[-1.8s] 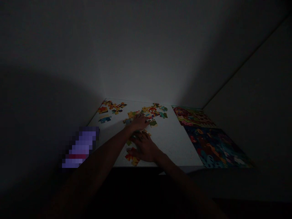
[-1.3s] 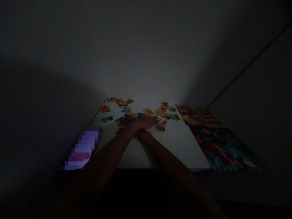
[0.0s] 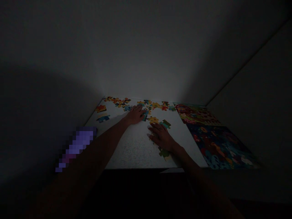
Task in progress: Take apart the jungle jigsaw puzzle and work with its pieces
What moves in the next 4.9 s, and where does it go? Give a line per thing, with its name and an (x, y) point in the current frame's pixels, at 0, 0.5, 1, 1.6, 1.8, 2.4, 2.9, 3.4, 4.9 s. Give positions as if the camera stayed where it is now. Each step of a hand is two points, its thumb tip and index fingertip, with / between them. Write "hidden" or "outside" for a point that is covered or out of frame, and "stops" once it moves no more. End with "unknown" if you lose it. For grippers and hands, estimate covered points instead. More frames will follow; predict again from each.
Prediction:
teal and green puzzle piece: (166, 124) (162, 125) (158, 125) (159, 126) (159, 126) (155, 127) (152, 126) stops
red and orange puzzle piece: hidden hidden hidden (161, 114) (161, 114) (158, 120) (159, 124) (160, 122) (151, 122)
left hand: (143, 115)/(145, 111) (141, 117)/(144, 113) (146, 138)/(145, 128) (157, 132)/(157, 125) (158, 132)/(159, 129) (153, 128)/(151, 122) (148, 125)/(147, 118) (150, 118)/(151, 113) (135, 119)/(134, 113)
right hand: (149, 137)/(148, 129) (143, 120)/(140, 118) (163, 108)/(165, 105) (165, 108)/(168, 106) (164, 109)/(168, 105) (161, 116)/(161, 112) (160, 128)/(162, 122) (160, 129)/(163, 122) (152, 121)/(155, 115)

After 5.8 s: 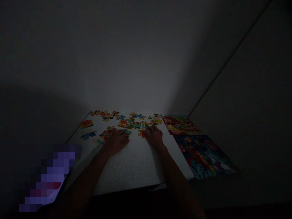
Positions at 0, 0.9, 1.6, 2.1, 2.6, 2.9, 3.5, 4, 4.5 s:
teal and green puzzle piece: (127, 132) (117, 129) (116, 128) (116, 128) (116, 128) (116, 128) (116, 128) (117, 128) (123, 130)
red and orange puzzle piece: (142, 133) (138, 134) (130, 138) (129, 136) (131, 141) (131, 141) (127, 140) (101, 137) (101, 137)
pale teal striped puzzle piece: (143, 125) (143, 125) (142, 130) (141, 131) (146, 129) (144, 129) (146, 129) (148, 131) (151, 135)
left hand: (125, 137)/(127, 133) (119, 134)/(121, 132) (128, 141)/(129, 135) (126, 140)/(128, 132) (131, 143)/(130, 133) (129, 141)/(129, 136) (128, 140)/(128, 136) (120, 135)/(122, 129) (124, 137)/(125, 132)
right hand: (145, 131)/(147, 128) (140, 138)/(138, 134) (142, 132)/(143, 129) (143, 135)/(142, 128) (145, 131)/(145, 127) (145, 131)/(146, 130) (150, 131)/(150, 126) (153, 130)/(155, 127) (156, 140)/(161, 135)

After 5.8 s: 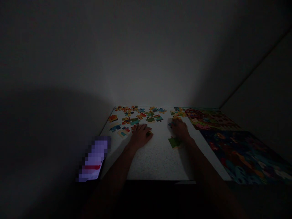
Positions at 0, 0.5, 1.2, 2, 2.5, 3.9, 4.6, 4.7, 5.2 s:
dark green puzzle piece: (174, 142) hidden hidden (164, 121) stops
teal puzzle piece with red edge: hidden hidden (154, 128) (155, 132) (153, 132) (161, 129) (162, 134) stops
brown and green leafy puzzle piece: (149, 134) hidden hidden hidden hidden (141, 129) (143, 130) stops
pale teal striped puzzle piece: (177, 128) (177, 128) (177, 128) (177, 128) (177, 128) (177, 128) (176, 121) (175, 120) hidden
left hand: (151, 134)/(151, 130) (143, 128)/(144, 124) (147, 133)/(153, 131) (151, 134)/(152, 130) (142, 127)/(146, 124) (158, 133)/(158, 126) (166, 136)/(164, 129) (167, 136)/(165, 129) (144, 121)/(147, 120)
right hand: (172, 123)/(172, 119) (154, 129)/(153, 126) (170, 141)/(167, 133) (162, 125)/(161, 122) (155, 134)/(156, 130) (174, 118)/(172, 120) (176, 128)/(177, 124) (177, 124)/(178, 124) (169, 120)/(171, 117)

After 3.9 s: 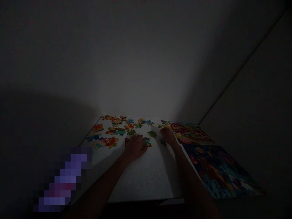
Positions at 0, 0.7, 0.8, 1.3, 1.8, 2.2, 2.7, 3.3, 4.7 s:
dark green puzzle piece: (152, 134) (152, 134) (152, 134) (153, 134) (155, 138) (152, 143) (149, 151) (149, 152) hidden
teal puzzle piece with red edge: (148, 142) (149, 147) (150, 149) (151, 149) (150, 149) (148, 150) hidden hidden hidden
green leaf-patterned puzzle piece: (131, 133) (131, 133) (131, 133) (131, 133) (131, 133) (131, 133) (131, 133) (147, 137) (150, 148)
left hand: (145, 146)/(146, 139) (153, 149)/(151, 143) (153, 150)/(152, 143) (132, 134)/(135, 132) (148, 153)/(149, 145) (136, 154)/(140, 153) (145, 160)/(147, 156) (145, 161)/(146, 158) (147, 153)/(148, 146)
right hand: (160, 131)/(159, 134) (162, 142)/(163, 138) (163, 137)/(165, 138) (156, 133)/(158, 131) (156, 141)/(157, 135) (152, 140)/(151, 138) (142, 138)/(142, 137) (148, 139)/(147, 136) (149, 143)/(152, 143)

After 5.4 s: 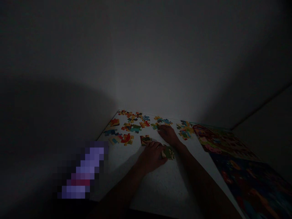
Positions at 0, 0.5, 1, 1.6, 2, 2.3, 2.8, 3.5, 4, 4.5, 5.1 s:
brown and green leafy puzzle piece: (146, 141) (146, 141) (146, 141) (146, 141) (146, 141) (146, 141) (146, 141) (146, 141) (146, 141) (147, 143) (149, 146)
red and yellow striped puzzle piece: (145, 124) (145, 124) (145, 124) (145, 124) (145, 124) (145, 124) (145, 124) (147, 124) (164, 132) (173, 141) (169, 151)
green and yellow puzzle piece: (155, 126) (155, 127) (157, 129) (174, 140) (169, 149) (169, 149) (167, 149) (166, 149) (166, 149) (166, 149) hidden
left hand: (167, 160)/(166, 150) (168, 160)/(165, 152) (164, 159)/(165, 152) (161, 155)/(163, 150) (162, 154)/(161, 154) (161, 154)/(160, 154) (161, 153)/(159, 155) (147, 128)/(146, 125) (159, 134)/(164, 131) (159, 130)/(159, 135) (145, 151)/(149, 145)
right hand: (159, 131)/(157, 128) (159, 131)/(157, 127) (158, 133)/(159, 132) (173, 139)/(173, 137) (168, 146)/(167, 141) (168, 144)/(165, 138) (166, 147)/(162, 141) (168, 137)/(165, 137) (167, 134)/(167, 129) (171, 136)/(169, 133) (165, 145)/(165, 144)

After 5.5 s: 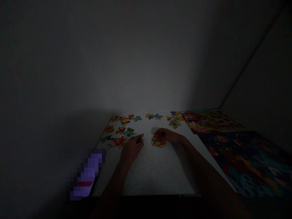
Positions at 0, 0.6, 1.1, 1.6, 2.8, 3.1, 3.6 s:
teal and green puzzle piece: (130, 131) (130, 131) (136, 132) (142, 132) (158, 142) stops
brown and green leafy puzzle piece: (140, 138) (159, 140) (159, 141) (160, 142) hidden hidden hidden
left hand: (141, 140)/(142, 137) (158, 147)/(160, 141) (138, 133)/(133, 129) (144, 134)/(142, 134) (161, 148)/(164, 147) (161, 148)/(158, 135) (129, 139)/(126, 135)
right hand: (157, 141)/(155, 136) (156, 134)/(154, 133) (156, 138)/(155, 138) (155, 138)/(156, 137) (157, 134)/(156, 134) (158, 137)/(156, 133) (157, 141)/(156, 136)

